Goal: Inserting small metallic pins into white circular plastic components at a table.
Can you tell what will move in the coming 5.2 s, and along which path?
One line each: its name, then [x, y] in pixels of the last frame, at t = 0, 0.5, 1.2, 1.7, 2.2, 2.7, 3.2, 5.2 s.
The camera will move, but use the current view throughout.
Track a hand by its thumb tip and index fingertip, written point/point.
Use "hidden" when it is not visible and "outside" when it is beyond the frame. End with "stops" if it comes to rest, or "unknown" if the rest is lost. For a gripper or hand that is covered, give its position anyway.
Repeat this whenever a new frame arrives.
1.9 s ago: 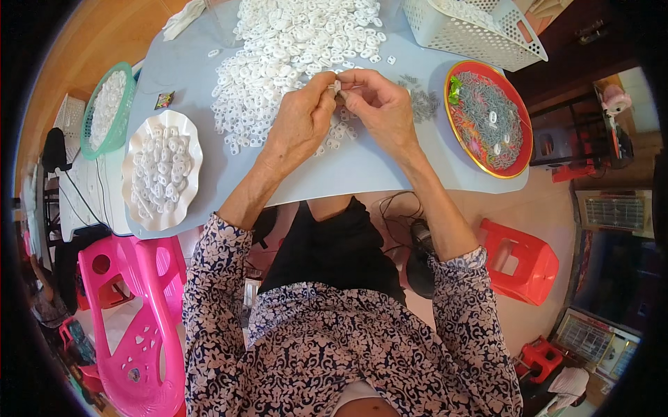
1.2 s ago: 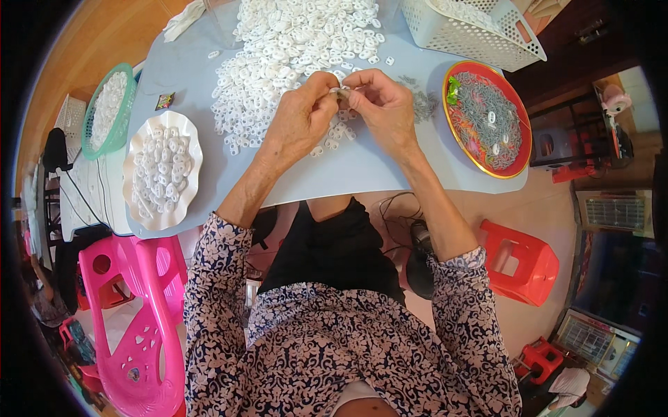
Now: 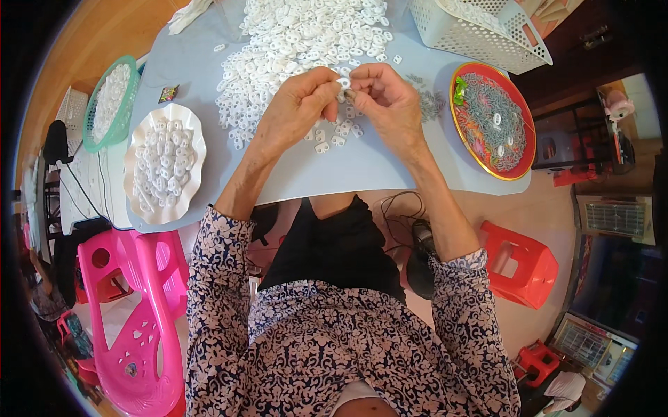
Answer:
white oval plastic component: [348, 93] [348, 90] [350, 88] [344, 89] [347, 94] [350, 94] [350, 67] hidden
white oval plastic component: [342, 82] [345, 80] [345, 76] [343, 79] [348, 89] [350, 92] [347, 66] hidden
left hand: [335, 85]/[341, 96] [336, 83]/[338, 104] [337, 78]/[344, 89] [336, 77]/[340, 95] [341, 81]/[339, 103] [344, 86]/[341, 103] [316, 66]/[327, 85] [320, 65]/[330, 76]
right hand: [352, 95]/[351, 79] [353, 92]/[350, 73] [355, 87]/[356, 70] [344, 100]/[345, 72] [343, 102]/[346, 81] [345, 100]/[350, 89] [360, 66]/[356, 56] [353, 70]/[351, 69]

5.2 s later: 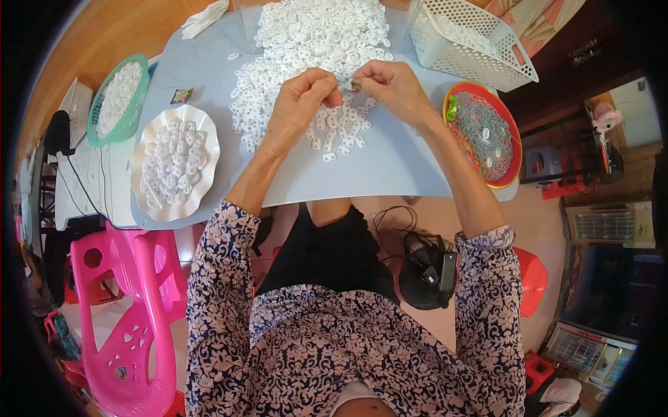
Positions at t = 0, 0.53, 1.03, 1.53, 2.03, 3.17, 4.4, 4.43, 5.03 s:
white oval plastic component: [349, 85] [341, 76] [341, 84] [340, 82] [329, 76] [338, 85] [349, 95] stops
left hand: [331, 80]/[339, 91] [335, 83]/[343, 88] [331, 79]/[342, 91] [336, 84]/[344, 90] [326, 78]/[335, 82] [333, 86]/[341, 94] [344, 95]/[349, 102] stops
right hand: [359, 86]/[358, 85] [351, 79]/[344, 79] [352, 87]/[347, 76] [349, 85]/[346, 82] [386, 78]/[385, 76] [364, 95]/[358, 91] [359, 91]/[358, 81] [359, 91]/[357, 81] [358, 89]/[355, 96]

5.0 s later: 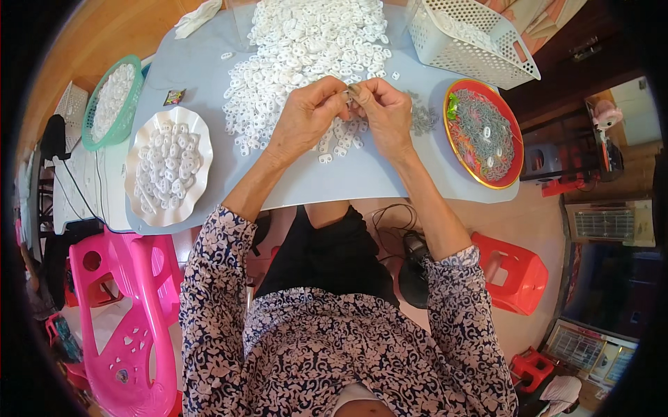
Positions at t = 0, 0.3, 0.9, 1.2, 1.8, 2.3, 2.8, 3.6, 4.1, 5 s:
white oval plastic component: [348, 95] [341, 95] [345, 90] [368, 82] [372, 77] [370, 82] [359, 83] [346, 93] stops
left hand: [342, 97]/[348, 100] [339, 98]/[345, 100] [344, 98]/[348, 103] [318, 84]/[319, 81] [334, 89]/[335, 84] [328, 103]/[332, 96] [331, 91]/[336, 86] [328, 81]/[339, 92] [329, 81]/[341, 92] [337, 81]/[341, 93]
right hand: [353, 87]/[350, 95] [354, 92]/[349, 95] [352, 90]/[350, 95] [370, 81]/[366, 83] [380, 77]/[369, 77] [371, 80]/[367, 77] [364, 85]/[357, 81] [354, 93]/[351, 82] stops

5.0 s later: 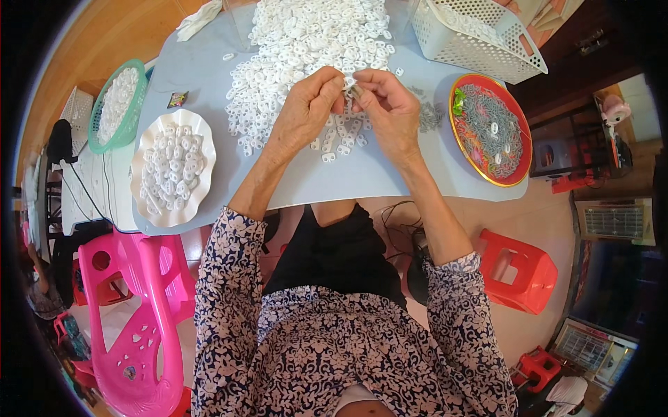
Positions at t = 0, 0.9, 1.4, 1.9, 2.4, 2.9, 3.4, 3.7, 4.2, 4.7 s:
white oval plastic component: [349, 80] [350, 89] [350, 95] [353, 98] [351, 90] hidden hidden hidden hidden hidden
left hand: [339, 79]/[344, 91] [342, 84]/[345, 100] [343, 89]/[343, 105] [345, 90]/[344, 110] [343, 89]/[342, 107] [297, 59]/[310, 63] [304, 64]/[316, 67] [320, 68]/[327, 75] [339, 83]/[342, 90] [339, 79]/[345, 87]
right hand: [358, 90]/[355, 77] [341, 105]/[347, 81] [342, 107]/[347, 92] [345, 106]/[354, 97] [355, 91]/[348, 88] [459, 9]/[459, 3] [355, 95]/[351, 88] [358, 100]/[359, 90] [354, 76]/[349, 73] [350, 70]/[349, 74]

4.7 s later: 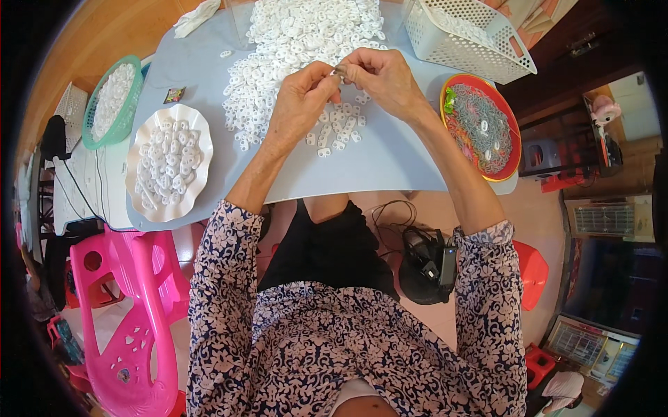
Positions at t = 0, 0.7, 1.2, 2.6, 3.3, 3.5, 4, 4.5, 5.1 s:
white oval plastic component: [336, 72] [312, 64] [316, 69] [347, 91] stops
left hand: [334, 77]/[339, 85] [312, 69]/[319, 76] [316, 74]/[322, 82] [338, 93]/[340, 104] [340, 101]/[341, 111] stops
right hand: [345, 69]/[344, 73] [370, 75]/[368, 72] [400, 96]/[398, 93] [357, 93]/[353, 89] [355, 94]/[354, 88] [356, 92]/[354, 97] [357, 92]/[351, 94] [356, 96]/[352, 89] [357, 91]/[354, 95]

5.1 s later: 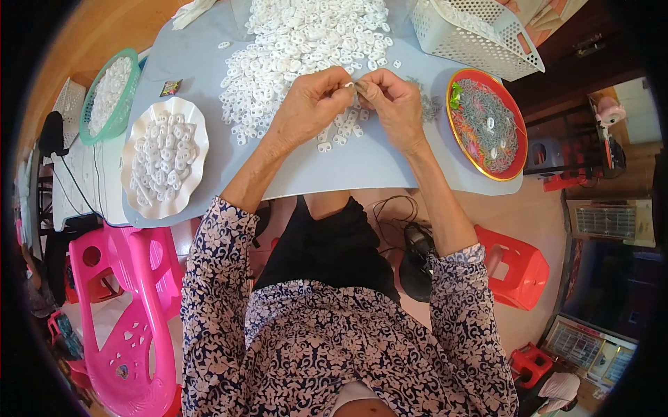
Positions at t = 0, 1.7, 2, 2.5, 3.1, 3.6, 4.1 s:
white oval plastic component: [350, 84] [334, 71] [353, 92] [353, 93] [358, 97] [356, 91] [364, 85]
left hand: [346, 93]/[345, 101] [332, 77]/[336, 85] [346, 95]/[349, 105] [346, 98]/[349, 108] [352, 102]/[354, 111] [353, 98]/[355, 105] [360, 94]/[360, 103]
right hand: [361, 83]/[357, 88] [395, 121]/[397, 118] [370, 93]/[365, 90] [368, 92]/[367, 79] [366, 91]/[362, 94] [371, 85]/[366, 93] [370, 85]/[365, 91]

